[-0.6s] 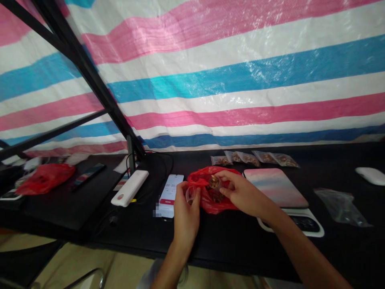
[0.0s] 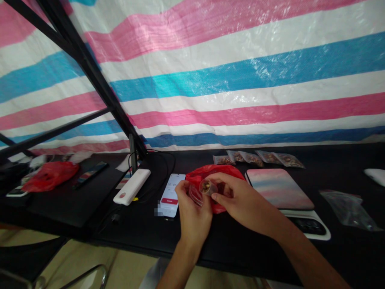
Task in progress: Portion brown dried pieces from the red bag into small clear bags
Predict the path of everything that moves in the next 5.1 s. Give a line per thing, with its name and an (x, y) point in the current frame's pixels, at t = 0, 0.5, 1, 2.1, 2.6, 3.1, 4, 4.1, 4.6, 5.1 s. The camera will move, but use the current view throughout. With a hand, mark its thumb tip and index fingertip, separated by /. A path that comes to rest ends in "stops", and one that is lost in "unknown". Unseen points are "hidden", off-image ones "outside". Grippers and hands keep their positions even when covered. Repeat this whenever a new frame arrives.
small clear zip bag: (196, 195) (198, 199) (185, 199) (197, 209) (198, 213) (200, 213) (196, 212) (196, 212) (189, 197) (199, 201)
small clear scoop cup: (210, 189) (204, 198) (222, 175) (223, 198) (221, 199) (216, 192) (216, 188) (217, 186) (220, 180) (203, 197)
red plastic bag of dried pieces: (215, 186) (215, 186) (215, 186) (220, 194) (218, 193) (218, 192) (218, 192) (218, 192) (220, 193) (223, 185)
left hand: (207, 190)/(191, 183) (211, 199)/(197, 178) (194, 187)/(183, 181) (203, 199)/(194, 183) (202, 196)/(193, 188) (204, 194)/(195, 187) (199, 192)/(190, 182) (200, 191)/(189, 183) (199, 188)/(188, 180) (207, 200)/(193, 176)
right hand: (215, 196)/(202, 181) (216, 204)/(194, 194) (228, 179)/(212, 169) (231, 205)/(220, 197) (231, 207)/(218, 199) (219, 197)/(212, 189) (221, 193)/(210, 184) (222, 192)/(210, 182) (225, 185)/(216, 176) (211, 199)/(196, 194)

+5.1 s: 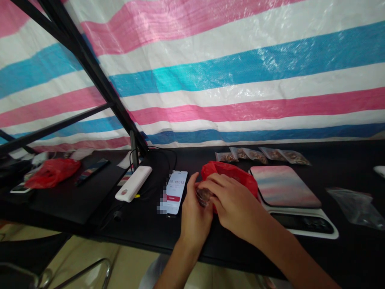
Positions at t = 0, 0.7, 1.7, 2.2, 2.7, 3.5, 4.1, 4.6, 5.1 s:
small clear zip bag: (202, 198) (194, 197) (194, 202) (193, 202) (193, 202) (187, 194) (188, 199) (194, 199) (199, 201)
small clear scoop cup: (206, 194) (199, 198) (226, 188) (229, 196) (221, 199) (218, 195) (215, 200) (216, 190) (208, 195)
red plastic bag of dried pieces: (227, 183) (227, 183) (227, 183) (226, 194) (225, 209) (216, 204) (213, 206) (219, 203) (219, 203)
right hand: (215, 196)/(199, 191) (214, 196)/(191, 191) (233, 188)/(223, 185) (230, 199)/(227, 194) (224, 204)/(219, 200) (223, 198)/(212, 189) (225, 202)/(210, 199) (221, 195)/(214, 189) (215, 199)/(203, 194)

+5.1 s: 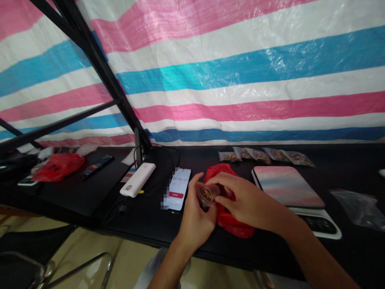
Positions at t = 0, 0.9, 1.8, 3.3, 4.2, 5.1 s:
small clear zip bag: (203, 197) (202, 200) (202, 202) (196, 192) (220, 182) (230, 188)
left hand: (215, 199)/(202, 175) (213, 201)/(199, 174) (211, 201)/(212, 196) (206, 196)/(192, 174) (200, 197)/(195, 173) (211, 196)/(199, 176)
right hand: (219, 196)/(207, 191) (217, 198)/(203, 194) (206, 199)/(205, 196) (204, 188)/(196, 188) (220, 189)/(211, 174) (228, 187)/(216, 180)

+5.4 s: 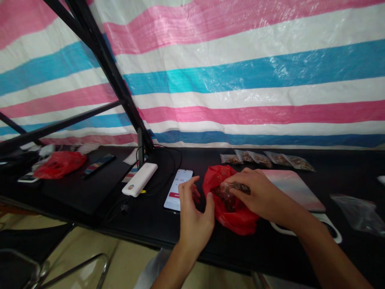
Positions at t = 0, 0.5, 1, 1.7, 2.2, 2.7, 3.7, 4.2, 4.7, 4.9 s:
small clear zip bag: (235, 189) (217, 186) (224, 185) (289, 187) (296, 189) (293, 183) (237, 195) (237, 194) (286, 180) (285, 186)
left hand: (206, 193)/(200, 178) (207, 187)/(213, 175) (214, 189)/(209, 168) (212, 194)/(218, 184) (217, 202)/(220, 189) (221, 205)/(226, 196) (203, 204)/(205, 194) (198, 204)/(200, 195) (204, 205)/(206, 195) (205, 205)/(207, 195)
right hand: (232, 188)/(222, 188) (220, 182)/(208, 172) (226, 174)/(218, 173) (300, 161)/(283, 163) (333, 157)/(306, 168) (284, 184)/(282, 173) (247, 198)/(223, 185) (247, 198)/(222, 185) (274, 183)/(266, 161) (278, 182)/(276, 158)

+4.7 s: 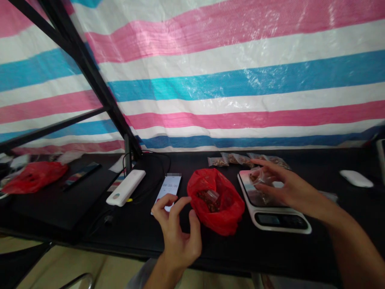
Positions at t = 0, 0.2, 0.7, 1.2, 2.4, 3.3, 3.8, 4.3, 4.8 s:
small clear zip bag: (262, 180) (263, 185) (265, 188) (265, 188) (231, 186) (232, 188) (262, 178) (263, 182) (264, 182)
left hand: (188, 209)/(189, 199) (190, 210)/(191, 200) (192, 208)/(193, 200) (215, 210)/(222, 211) (208, 213)/(218, 209) (212, 215)/(223, 214) (216, 221)/(223, 212) (210, 206)/(217, 196) (201, 208)/(209, 184)
right hand: (253, 183)/(246, 163) (258, 182)/(256, 160) (269, 169)/(264, 158) (283, 156)/(274, 154) (230, 188)/(223, 174) (229, 192)/(218, 174) (254, 177)/(249, 168) (266, 172)/(257, 166) (268, 174)/(262, 165)

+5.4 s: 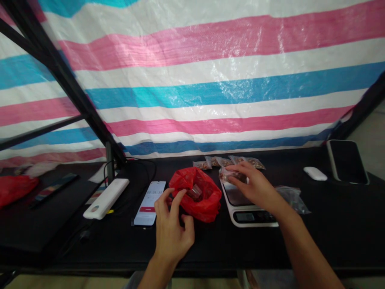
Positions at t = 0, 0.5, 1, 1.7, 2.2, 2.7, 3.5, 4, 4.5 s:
small clear zip bag: (232, 174) (208, 191) (228, 179) (242, 186) (242, 186) (241, 179) (187, 199) (191, 203) (189, 206)
left hand: (180, 213)/(184, 190) (177, 209)/(179, 190) (178, 208)/(179, 190) (174, 205)/(171, 189) (176, 203)/(172, 190) (177, 205)/(179, 196) (179, 194)/(182, 190) (182, 197)/(187, 194) (183, 204)/(188, 204)
right hand: (228, 176)/(222, 170) (211, 193)/(198, 188) (223, 180)/(218, 173) (250, 172)/(244, 158) (247, 178)/(238, 164) (237, 181)/(232, 169) (192, 195)/(191, 192) (195, 198)/(194, 199) (192, 202)/(194, 206)

